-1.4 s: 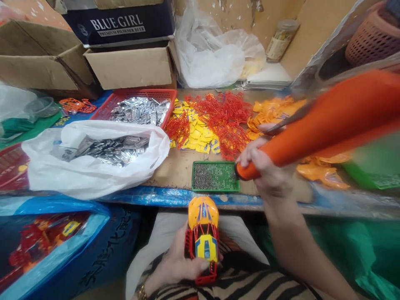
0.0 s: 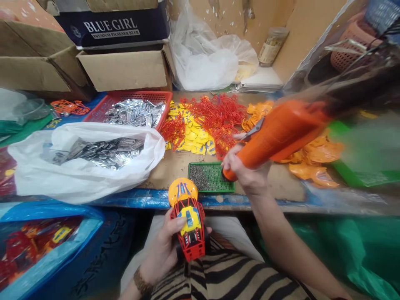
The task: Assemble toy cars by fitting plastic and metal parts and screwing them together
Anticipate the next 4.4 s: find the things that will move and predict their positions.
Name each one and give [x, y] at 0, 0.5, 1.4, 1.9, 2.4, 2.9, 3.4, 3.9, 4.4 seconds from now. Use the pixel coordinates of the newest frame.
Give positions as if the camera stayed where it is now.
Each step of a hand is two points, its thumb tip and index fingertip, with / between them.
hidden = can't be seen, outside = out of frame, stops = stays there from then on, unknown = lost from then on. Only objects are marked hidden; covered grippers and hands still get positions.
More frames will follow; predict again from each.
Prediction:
red, orange and yellow toy car: [188, 218] [194, 213] [190, 214] stops
orange electric screwdriver: [280, 135] [301, 167] [281, 192] [282, 197] [282, 207] [311, 136] [292, 137] [288, 137] [285, 138]
left hand: [187, 218]/[191, 205] [193, 208]/[196, 203] [188, 206]/[191, 200] stops
right hand: [228, 154]/[238, 149] [259, 166]/[277, 161] [243, 195]/[261, 164] [230, 207]/[247, 168] [227, 217]/[240, 180] [251, 158]/[259, 136] [234, 157]/[245, 139] [231, 158]/[240, 142] [227, 158]/[241, 150]

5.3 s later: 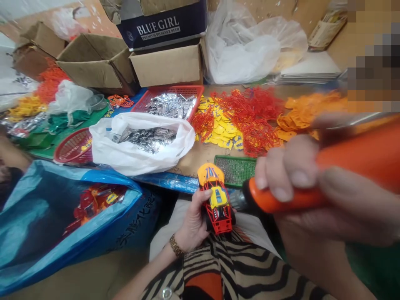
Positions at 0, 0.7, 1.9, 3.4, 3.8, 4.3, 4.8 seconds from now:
red, orange and yellow toy car: [216, 198] [215, 199] [215, 200] [203, 204] [202, 207] [207, 205] [209, 204]
orange electric screwdriver: [334, 167] [324, 173] [336, 200] [357, 120] [370, 119] [363, 121] hidden
left hand: [212, 189]/[218, 187] [213, 191]/[214, 183] [216, 188]/[215, 186] [196, 192]/[214, 195] [196, 195]/[213, 197] [201, 192]/[216, 195] [203, 192]/[218, 194]

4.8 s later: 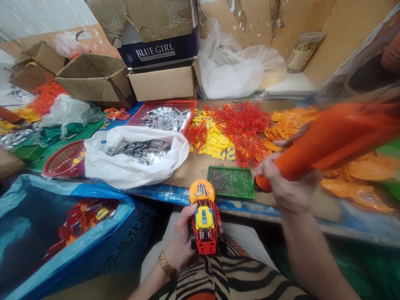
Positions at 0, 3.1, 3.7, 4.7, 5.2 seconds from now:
orange electric screwdriver: hidden hidden [303, 137] [303, 123] [305, 117]
left hand: [197, 204]/[213, 206] [192, 207]/[207, 204] [193, 211]/[208, 204] [189, 205]/[210, 206] [189, 206]/[210, 205]

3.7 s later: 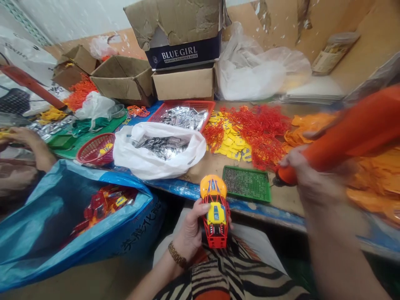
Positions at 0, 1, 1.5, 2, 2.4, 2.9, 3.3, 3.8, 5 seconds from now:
red, orange and yellow toy car: [215, 212] [214, 211] [213, 213] [213, 209] [218, 204] [213, 202] [204, 207] [188, 202] [199, 195]
orange electric screwdriver: [345, 135] [344, 123] [347, 117] [337, 63] stops
left hand: [210, 205]/[223, 201] [205, 199]/[225, 203] [205, 200]/[225, 202] [205, 198]/[222, 199] [217, 203]/[214, 185] [211, 204]/[211, 189] [197, 206]/[204, 192] [179, 209]/[185, 190] [194, 187]/[196, 178]
right hand: [285, 151]/[301, 147] [284, 142]/[295, 142] [287, 137]/[303, 126] unknown

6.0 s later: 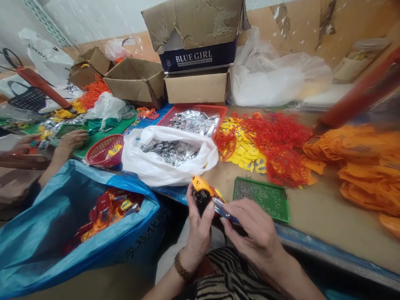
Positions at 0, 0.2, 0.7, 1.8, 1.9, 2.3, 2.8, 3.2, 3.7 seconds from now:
red, orange and yellow toy car: [212, 205] [213, 205] [216, 206] [217, 207] [218, 207] [221, 207] [222, 207] [219, 204] [220, 204]
right hand: [229, 216]/[221, 210] [229, 217]/[222, 211] [230, 217]/[223, 212] [229, 217]/[226, 217] [229, 218]/[226, 218] [232, 217]/[232, 223] [234, 221]/[233, 215] [232, 217]/[231, 219] [228, 217]/[228, 220]

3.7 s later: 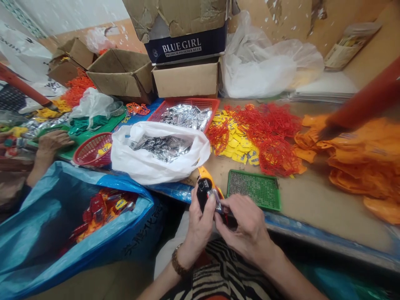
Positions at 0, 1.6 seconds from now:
red, orange and yellow toy car: [212, 197] [221, 216]
chrome side trim piece: [217, 201] [224, 216]
left hand: [212, 195]/[212, 186] [226, 218]/[218, 192]
right hand: [220, 210]/[220, 213] [228, 219]/[226, 194]

